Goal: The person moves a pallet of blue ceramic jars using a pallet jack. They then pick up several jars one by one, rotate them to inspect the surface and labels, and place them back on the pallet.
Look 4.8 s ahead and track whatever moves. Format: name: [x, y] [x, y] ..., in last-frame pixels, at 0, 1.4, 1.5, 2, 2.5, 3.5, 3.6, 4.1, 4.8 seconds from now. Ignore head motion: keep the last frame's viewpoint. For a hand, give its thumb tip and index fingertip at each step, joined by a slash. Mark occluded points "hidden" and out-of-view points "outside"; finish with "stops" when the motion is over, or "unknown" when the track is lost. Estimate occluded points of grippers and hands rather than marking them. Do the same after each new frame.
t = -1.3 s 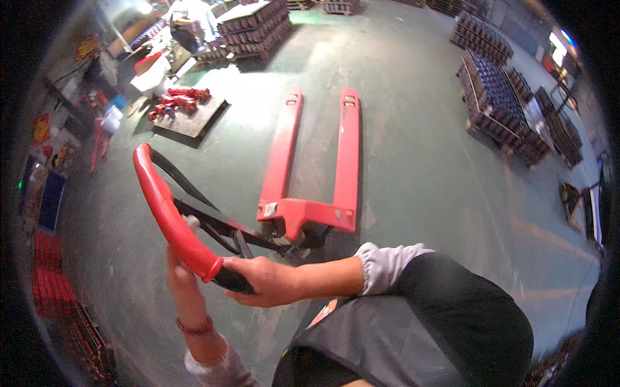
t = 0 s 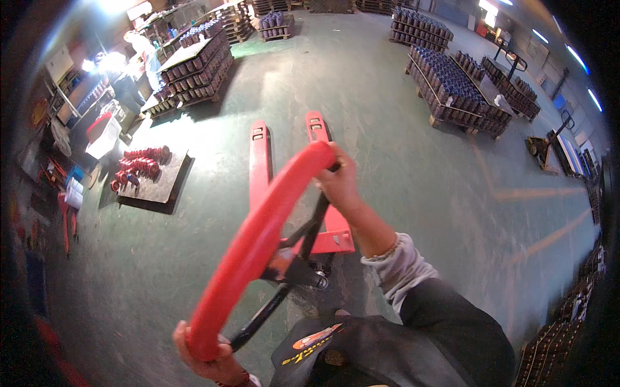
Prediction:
red pallet jack: [308, 242] [246, 117] [252, 109] [290, 57] [309, 40] [319, 14] [321, 12] [334, 19] [363, 22]
left hand: [218, 347]/[173, 323] [142, 113]/[145, 112] [148, 107]/[152, 107] [220, 38]/[224, 41] [258, 21]/[262, 25] [320, 1]/[317, 2] [323, 1]/[321, 2] [349, 3]/[348, 4] [376, 8]/[375, 9]
right hand: [310, 170]/[313, 157] [224, 79]/[228, 75] [235, 71]/[238, 68] [292, 40]/[294, 37] [317, 29]/[319, 29] [352, 10]/[353, 11] [351, 11]/[352, 11] [370, 14]/[371, 14] [397, 20]/[398, 20]

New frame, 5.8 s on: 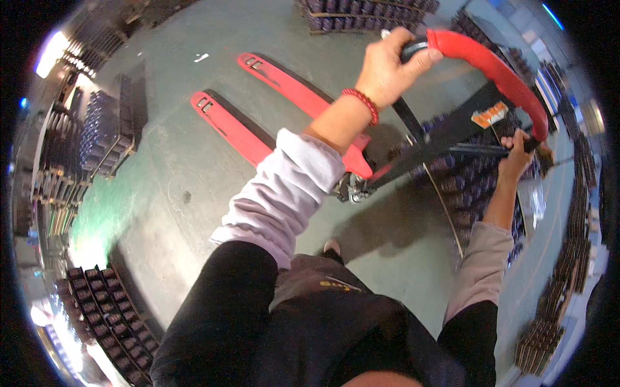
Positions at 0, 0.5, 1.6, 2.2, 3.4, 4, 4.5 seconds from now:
red pallet jack: [347, 163] [331, 108] [321, 33] [352, 13] [391, 1] [387, 14] [372, 5]
left hand: [439, 61]/[413, 51] [429, 11]/[410, 8] outside outside outside outside outside
right hand: [518, 130]/[520, 134] [499, 61]/[498, 64] outside outside outside outside outside

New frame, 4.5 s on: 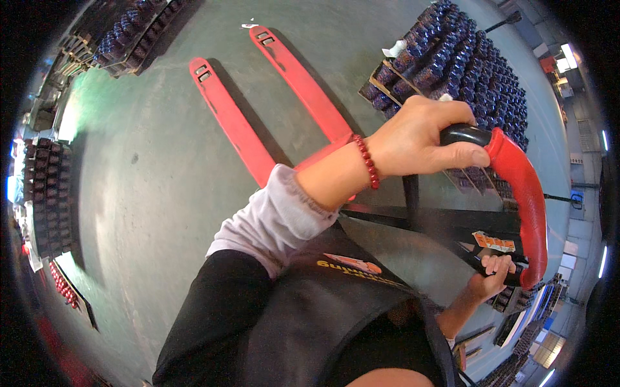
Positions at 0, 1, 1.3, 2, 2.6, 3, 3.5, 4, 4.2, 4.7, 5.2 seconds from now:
red pallet jack: [325, 169] [404, 128] [427, 122] [437, 81] [476, 129] [475, 173] [495, 218] [486, 236] [493, 239] [518, 229] [500, 220]
left hand: [482, 167]/[463, 137] [484, 91]/[473, 74] [484, 89]/[473, 61] [512, 155]/[503, 121] [520, 197]/[498, 156] [525, 252]/[522, 224] [520, 287]/[516, 269] [521, 285]/[518, 273] [518, 291]/[515, 278] [521, 288]/[502, 287] [473, 318]/[452, 291]
right hand: [505, 258]/[506, 266] [526, 122]/[528, 132] [522, 103]/[526, 109] [513, 76]/[513, 87] [517, 105]/[516, 104] [535, 154]/[536, 161] [535, 177]/[536, 183] [537, 173]/[538, 175] [540, 183]/[538, 185] [522, 155]/[521, 148] [506, 154]/[507, 148]

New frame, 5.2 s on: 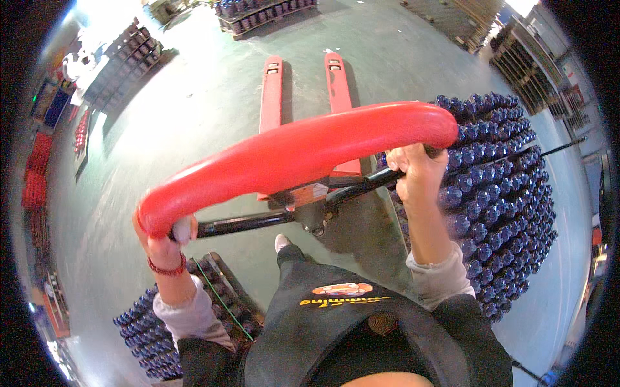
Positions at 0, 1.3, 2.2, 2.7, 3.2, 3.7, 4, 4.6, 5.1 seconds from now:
red pallet jack: [310, 184] [293, 25] [331, 8] outside outside outside outside outside [343, 37]
left hand: [148, 221]/[178, 191] outside outside outside outside outside outside outside outside
right hand: [403, 136]/[410, 131] [414, 6]/[419, 11] outside outside outside outside outside outside outside

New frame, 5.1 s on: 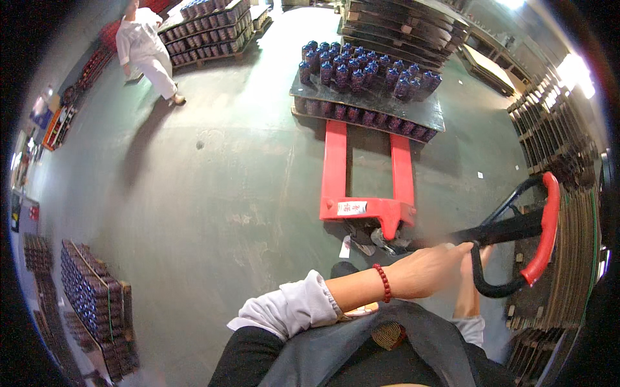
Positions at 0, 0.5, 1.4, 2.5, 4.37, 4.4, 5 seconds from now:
blue patterned ceramic jar: [326, 74] [326, 74] [326, 74] [319, 65] [310, 38] stops
left hand: [449, 278]/[467, 242] [308, 176]/[309, 169] [297, 64]/[297, 67] [318, 51]/[317, 48] [287, 26]/[286, 25] stops
right hand: [489, 238]/[486, 230] [478, 261]/[472, 255] [357, 183]/[354, 189] [335, 72]/[338, 74] [322, 15]/[320, 14] [322, 15]/[320, 13] [318, 18]/[318, 19]

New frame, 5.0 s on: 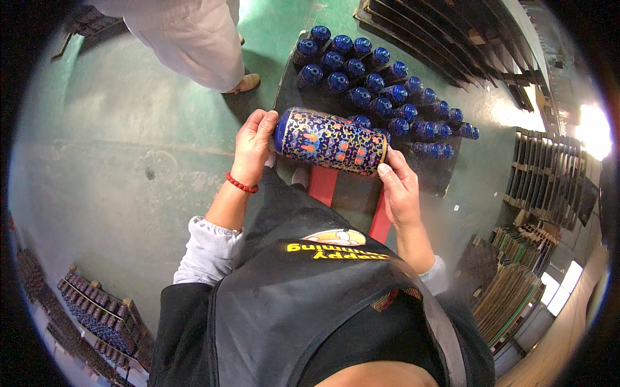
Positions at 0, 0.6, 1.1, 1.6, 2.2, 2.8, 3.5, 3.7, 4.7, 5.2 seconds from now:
blue patterned ceramic jar: [331, 142] [330, 107] [326, 96] [334, 80] [348, 97] [371, 121] [351, 132] [341, 129] [321, 108] [325, 110]
left hand: [274, 112]/[276, 125] [270, 93]/[275, 100] [267, 94]/[268, 101] [276, 77]/[276, 86] [299, 86]/[296, 91] [324, 107]/[318, 109] [317, 123]/[310, 124] [308, 120]/[300, 119] [293, 105]/[286, 101] [294, 110]/[287, 105]
right hand: [379, 168]/[377, 142] [369, 122]/[380, 102] [356, 100]/[365, 94] [365, 89]/[376, 85] [375, 110]/[379, 108] [392, 126]/[391, 124] [375, 135]/[374, 133] [369, 134]/[365, 131] [364, 122]/[359, 117] [368, 126]/[362, 120]

